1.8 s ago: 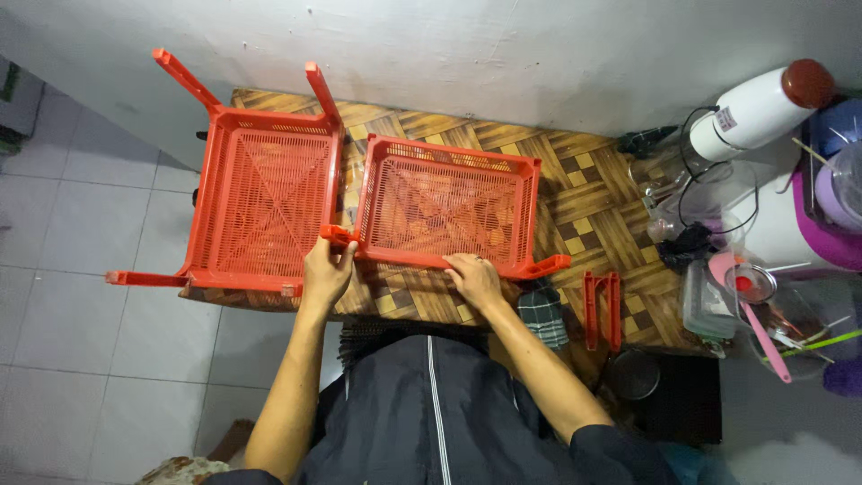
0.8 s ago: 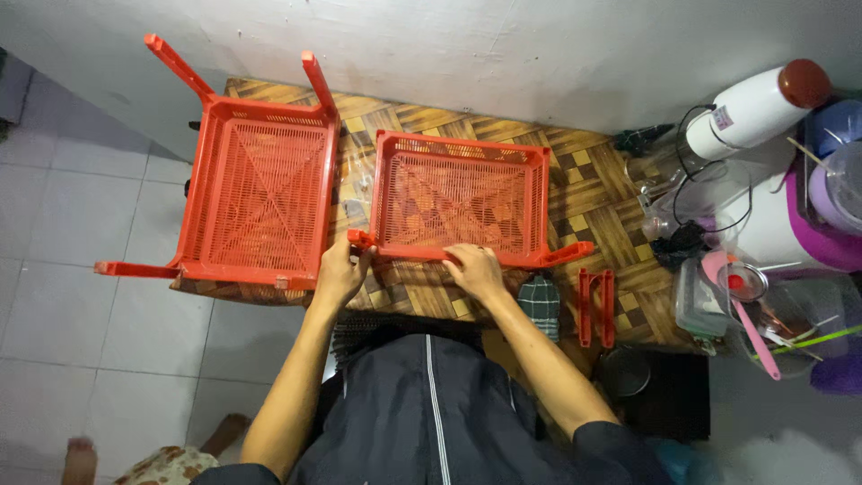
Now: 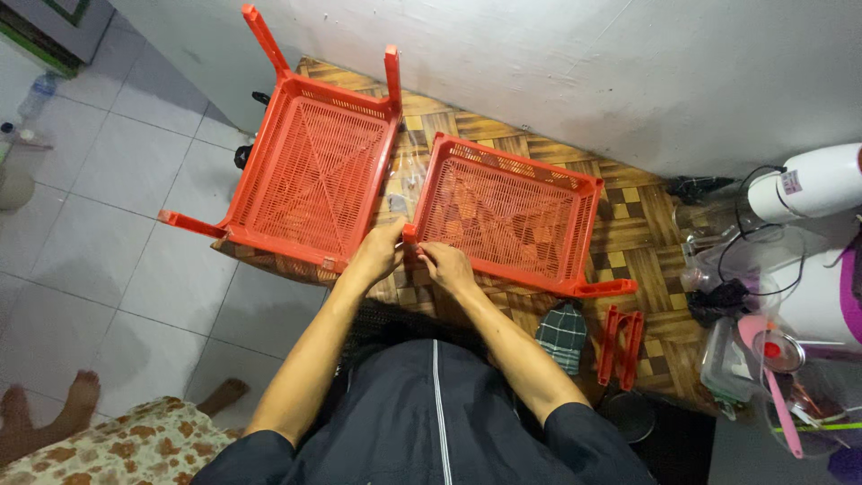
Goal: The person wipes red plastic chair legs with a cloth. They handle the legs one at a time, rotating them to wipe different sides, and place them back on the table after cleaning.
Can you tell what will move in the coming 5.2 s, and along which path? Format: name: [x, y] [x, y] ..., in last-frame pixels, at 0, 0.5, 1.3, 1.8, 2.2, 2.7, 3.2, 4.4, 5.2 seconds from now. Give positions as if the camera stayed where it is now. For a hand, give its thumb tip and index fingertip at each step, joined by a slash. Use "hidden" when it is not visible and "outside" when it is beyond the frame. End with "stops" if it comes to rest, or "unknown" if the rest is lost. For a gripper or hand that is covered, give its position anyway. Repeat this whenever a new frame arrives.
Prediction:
red perforated plastic tray: [506, 216] [506, 215] [503, 218] [501, 215] [501, 215] [493, 213] [485, 211] stops
red plastic leg: [408, 233] [407, 235] [404, 235] [404, 234] [404, 232] [392, 230] [382, 226] [375, 224] [374, 223]
left hand: [416, 247]/[411, 233] [407, 244]/[409, 231] [403, 242]/[405, 231] [405, 243]/[409, 232] [406, 243]/[405, 228] [400, 241]/[396, 228] [391, 237]/[386, 225] [387, 239]/[380, 226] [386, 235]/[376, 224]
right hand: [420, 256]/[419, 244] [420, 255]/[418, 243] [416, 256]/[414, 245] [416, 255]/[416, 244] [421, 258]/[418, 242] [517, 295]/[516, 285] [516, 309]/[517, 291] [526, 297]/[523, 288] [584, 338]/[600, 337]

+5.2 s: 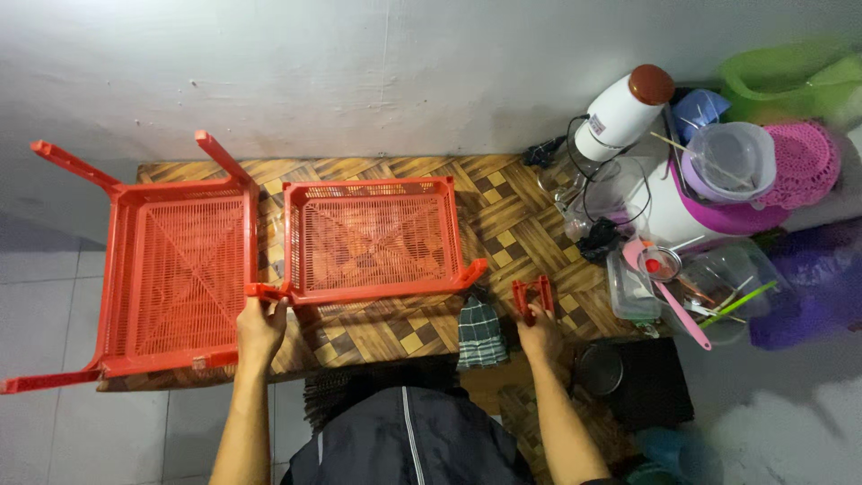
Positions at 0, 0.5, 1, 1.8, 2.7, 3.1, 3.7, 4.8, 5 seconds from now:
red plastic leg: [523, 304] [522, 304] [532, 296] [425, 331] [357, 272] [324, 271] [319, 285] [340, 307] [339, 297]
dark green plaid cloth: [480, 333] [480, 333] [480, 333] [480, 333] [480, 333] [471, 338] [347, 276] [340, 271] [359, 230]
left hand: [284, 297]/[270, 291] [280, 329]/[225, 301] [281, 339]/[219, 325] [391, 317]/[388, 302] [357, 246]/[355, 228] [321, 241]/[334, 230] [324, 239]/[347, 250] [345, 257]/[364, 266] [341, 254]/[364, 270]
right hand: [516, 313]/[530, 306] [517, 308]/[527, 301] [521, 293]/[533, 289] [423, 330]/[425, 320] [416, 300]/[421, 286] [471, 340]/[473, 308] [363, 271]/[358, 234] [356, 273]/[344, 256] [371, 234]/[365, 216]

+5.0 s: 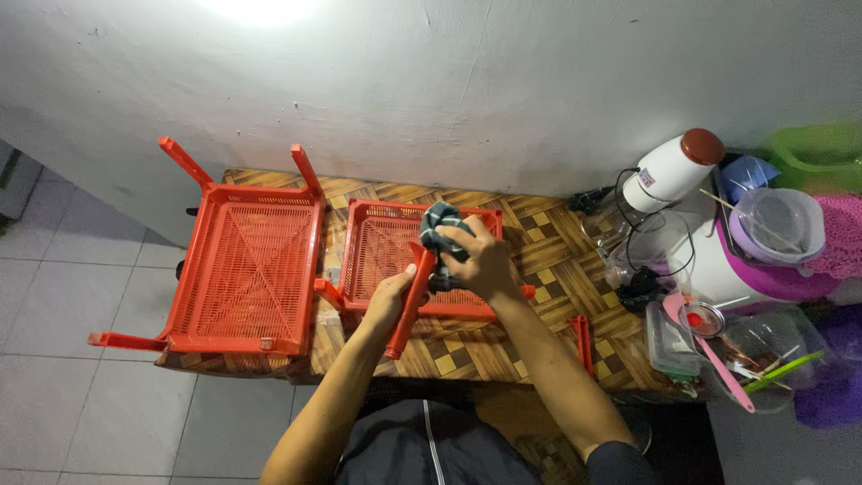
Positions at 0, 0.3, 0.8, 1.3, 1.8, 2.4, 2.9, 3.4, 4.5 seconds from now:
red plastic leg: [412, 299] [397, 287] [405, 314] [400, 292] [412, 323] [404, 271] [432, 293] [411, 293] [385, 283]
dark green plaid cloth: [443, 240] [416, 309] [426, 276] [410, 307] [435, 279] [409, 308] [449, 253] [419, 313] [466, 288]
left hand: [409, 266]/[426, 284] [388, 260]/[408, 261] [405, 276]/[421, 286] [389, 265]/[412, 274] [407, 281]/[426, 293] [395, 244]/[411, 261] [419, 261]/[428, 266] [411, 261]/[421, 247] [371, 244]/[394, 249]
right hand: [442, 250]/[440, 233] [408, 333]/[413, 303] [419, 284]/[421, 270] [410, 332]/[411, 316] [431, 286]/[432, 269] [406, 316]/[408, 294] [441, 263]/[446, 245] [419, 325]/[418, 304] [486, 278]/[481, 264]

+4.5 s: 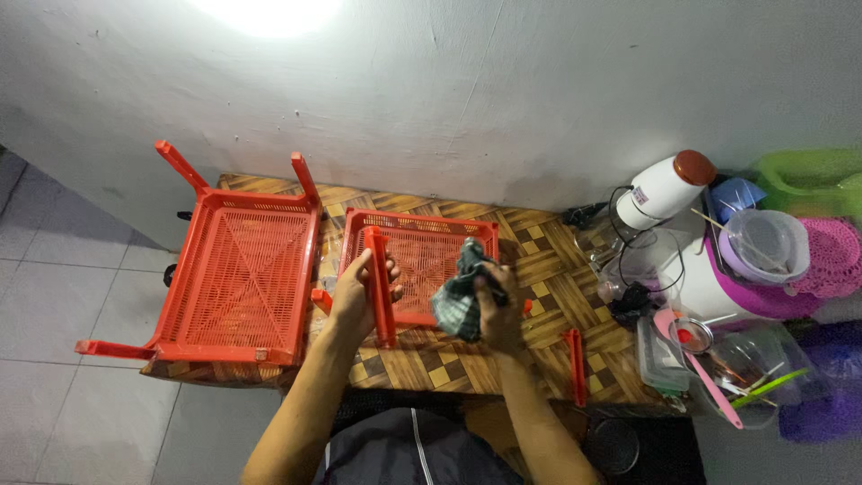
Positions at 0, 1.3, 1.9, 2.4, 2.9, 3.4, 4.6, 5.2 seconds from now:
red plastic leg: [380, 287] [401, 309] [405, 319] [405, 297] [415, 306] [417, 305] [416, 288] [417, 304]
dark green plaid cloth: [462, 294] [425, 288] [427, 288] [427, 279] [442, 310] [445, 317] [438, 306] [440, 295]
left hand: [366, 248]/[389, 253] [415, 292]/[425, 263] [419, 311]/[427, 261] [408, 317]/[406, 257] [409, 320]/[426, 291] [405, 322]/[419, 295] [413, 309]/[428, 269] [413, 322]/[435, 288]
right hand: [481, 284]/[476, 270] [424, 300]/[423, 282] [424, 301]/[422, 284] [425, 293]/[425, 277] [449, 298]/[438, 278] [438, 301]/[436, 285] [451, 262]/[442, 270] [448, 285]/[452, 273]

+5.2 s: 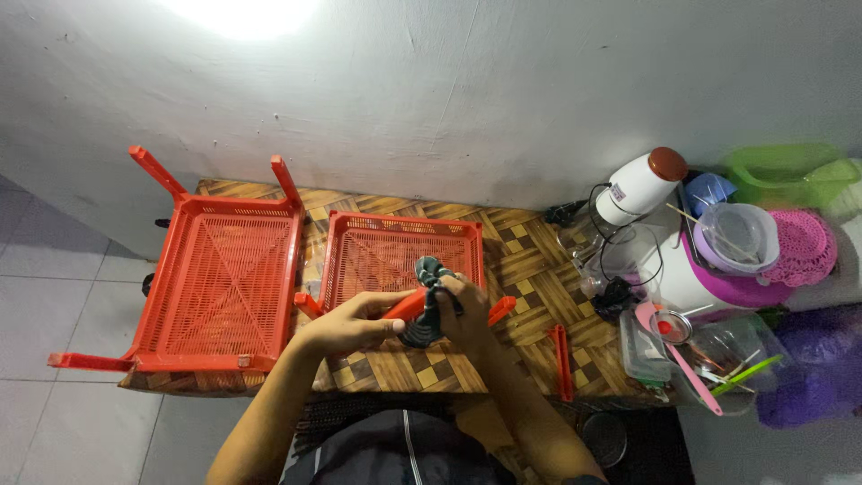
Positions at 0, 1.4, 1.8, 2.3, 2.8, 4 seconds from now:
red plastic leg: [405, 309] [372, 262] [372, 273] [383, 257] [366, 203] [372, 185]
dark green plaid cloth: [428, 299] [426, 307] [421, 297] [425, 292] [416, 233] [417, 244]
left hand: [401, 326]/[423, 292] [365, 256]/[362, 230] [370, 262]/[356, 252] [379, 247]/[381, 242] [360, 187]/[346, 186] [374, 174]/[365, 169]
right hand: [436, 288]/[440, 276] [458, 281]/[434, 270] [418, 305]/[431, 271] [443, 251]/[439, 270] [414, 221]/[414, 205] [422, 215]/[411, 212]

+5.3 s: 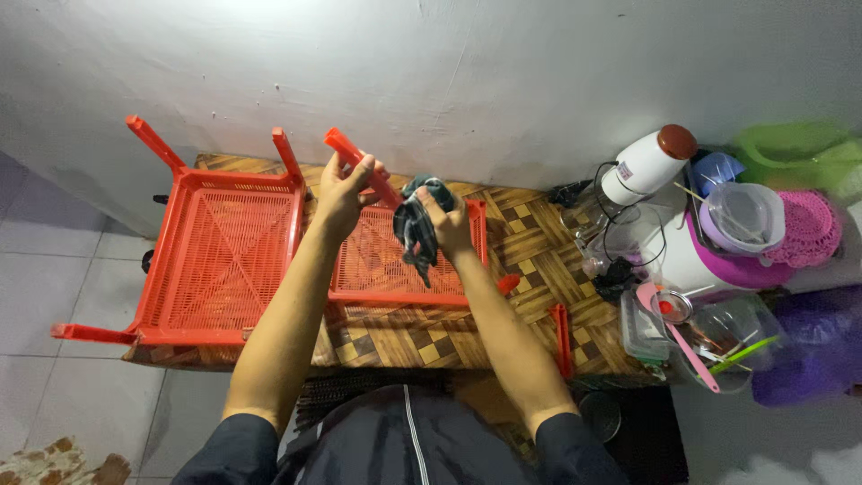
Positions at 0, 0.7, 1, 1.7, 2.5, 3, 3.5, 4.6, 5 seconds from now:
red plastic leg: [365, 168] [369, 186] [382, 160] [400, 89] [386, 151] [382, 169] [373, 180] [378, 178] [355, 186]
dark green plaid cloth: [420, 225] [406, 239] [417, 205] [432, 139] [421, 195] [420, 204] [415, 221] [398, 194] [396, 258]
left hand: [370, 158]/[365, 156] [372, 170]/[368, 177] [391, 152]/[389, 148] [404, 81]/[407, 77] [383, 149]/[392, 138] [373, 162]/[382, 150] [362, 174]/[366, 165] [367, 143]/[396, 140] [345, 153]/[365, 143]
right hand: [424, 182]/[421, 189] [404, 221]/[411, 206] [414, 178]/[419, 165] [420, 85]/[404, 79] [401, 177]/[409, 163] [409, 172]/[413, 173] [409, 192]/[413, 185] [385, 175]/[390, 155] [377, 243]/[369, 224]

